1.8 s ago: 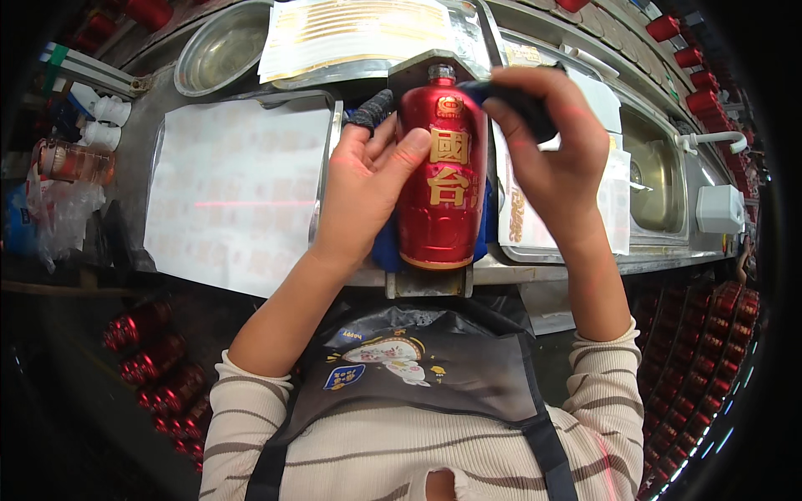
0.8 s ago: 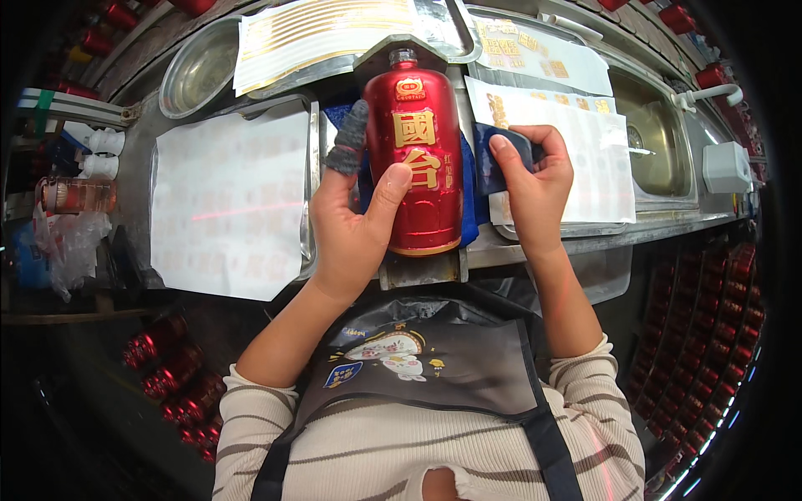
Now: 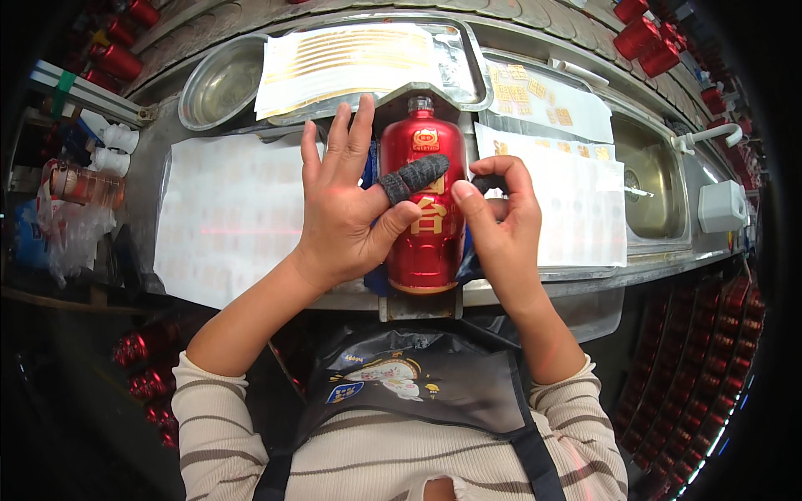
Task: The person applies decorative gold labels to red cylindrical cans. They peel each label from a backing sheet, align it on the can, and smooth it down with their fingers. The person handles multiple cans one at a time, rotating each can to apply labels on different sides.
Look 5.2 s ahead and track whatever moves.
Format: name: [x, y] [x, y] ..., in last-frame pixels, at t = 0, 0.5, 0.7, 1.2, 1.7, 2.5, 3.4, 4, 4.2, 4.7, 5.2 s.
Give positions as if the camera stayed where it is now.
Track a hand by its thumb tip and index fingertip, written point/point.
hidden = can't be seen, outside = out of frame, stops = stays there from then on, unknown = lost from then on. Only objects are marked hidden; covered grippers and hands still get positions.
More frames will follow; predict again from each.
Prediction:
dark blue scraper card: [469, 257] [457, 258] [454, 262] [461, 262] [501, 166] [470, 266] [498, 217] [485, 215] [500, 215] [548, 261] [618, 240]
left hand: [423, 212]/[412, 185] [397, 200]/[398, 171] [412, 174]/[410, 162] [418, 202]/[379, 195] [417, 198]/[388, 193] [426, 177]/[411, 156] [403, 220]/[394, 170] [428, 226]/[419, 197] [404, 228]/[398, 200] [406, 236]/[404, 194] [340, 222]/[337, 182]
right hand: [458, 187]/[473, 177] [431, 198]/[466, 173] [431, 201]/[465, 175] [442, 190]/[462, 171] [497, 163]/[523, 120] [463, 257]/[475, 239] [494, 198]/[513, 188] [479, 195]/[496, 187] [493, 194]/[507, 192] [529, 221]/[538, 215] [599, 211]/[629, 196]

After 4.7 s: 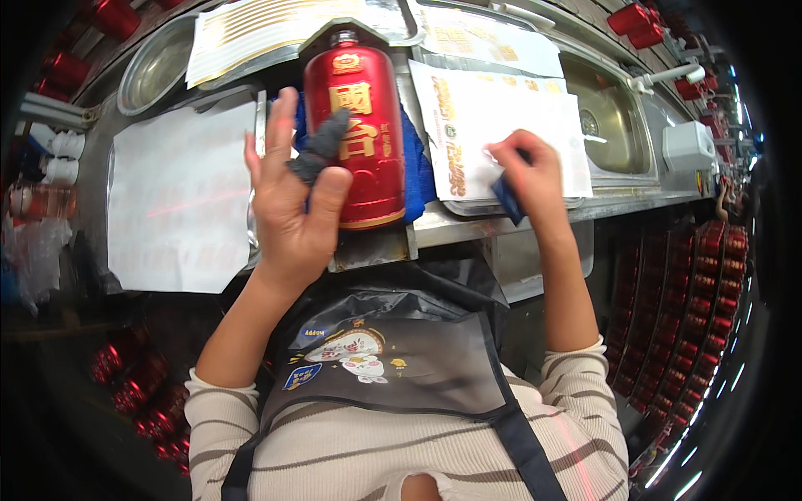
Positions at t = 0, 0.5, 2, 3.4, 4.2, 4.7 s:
dark blue scraper card: [509, 198] [583, 178] [463, 254] [459, 242] [444, 236] [454, 227]
gold patterned label strip with green emblem: hidden hidden [354, 199] [366, 186] stops
left hand: [339, 171]/[335, 131] [271, 170]/[267, 133] [290, 210]/[275, 195] [301, 181]/[295, 176] [310, 177]/[307, 173] [324, 178]/[300, 133]
right hand: [483, 157]/[492, 152] [559, 149]/[589, 133] [437, 183]/[443, 185] [432, 168]/[438, 174] [414, 169]/[420, 173] [443, 162]/[443, 140]

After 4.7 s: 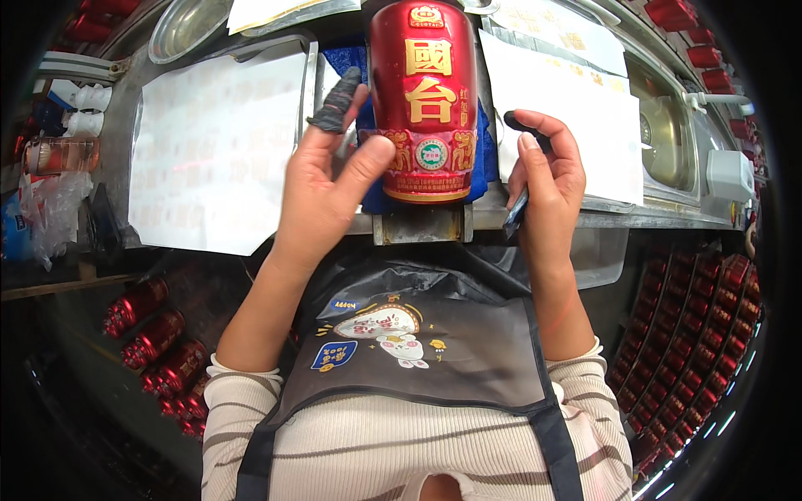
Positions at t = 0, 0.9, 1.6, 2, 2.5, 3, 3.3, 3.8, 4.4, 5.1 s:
dark blue scraper card: [515, 213] [490, 222] [499, 235] [494, 236] [498, 233] [486, 243] [488, 236] [476, 176] [502, 164] [504, 170]
gold patterned label strip with green emblem: [430, 155] [434, 154] [444, 151] [448, 150] [441, 150] [431, 152] [429, 148] [426, 149] [440, 152] [441, 147]
left hand: [387, 140]/[360, 87] [429, 148]/[395, 90] [402, 164]/[382, 101] [410, 166]/[389, 107] [409, 167]/[386, 111] [407, 170]/[384, 112] [405, 167]/[384, 110] [424, 148]/[400, 114] [438, 199]/[408, 168] [435, 223]/[406, 204]
right hand: [514, 142]/[514, 119] [467, 137]/[480, 109] [476, 163]/[485, 114] [467, 168]/[486, 114] [484, 161]/[483, 115] [462, 166]/[477, 114] [470, 153]/[480, 114] [476, 167]/[504, 131] [504, 156]/[525, 136] [505, 155]/[528, 135]

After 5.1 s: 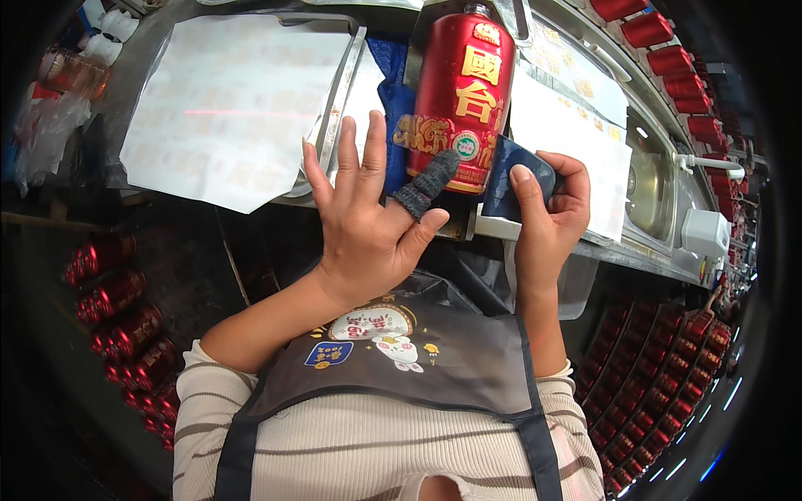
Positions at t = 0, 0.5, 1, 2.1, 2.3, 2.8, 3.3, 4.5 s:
dark blue scraper card: [516, 180] [452, 185] [495, 218] [476, 192] [518, 188] [448, 216] [494, 211] [499, 229]
gold patterned label strip with green emblem: [465, 148] [465, 147] [455, 152] [476, 147] [465, 149] [470, 152] [490, 159] [457, 155]
left hand: [445, 217]/[417, 196] [395, 194]/[397, 167] [453, 187]/[440, 98] [447, 135]/[430, 70] [434, 129]/[423, 66] [449, 123]/[429, 69] [458, 210]/[484, 121] [461, 136]/[427, 79]
right hand: [520, 167]/[542, 155] [449, 230]/[432, 206] [500, 202]/[516, 156] [464, 186]/[479, 163] [483, 183]/[498, 157] [471, 223]/[458, 194] [490, 200]/[506, 186] [485, 150]/[492, 148]

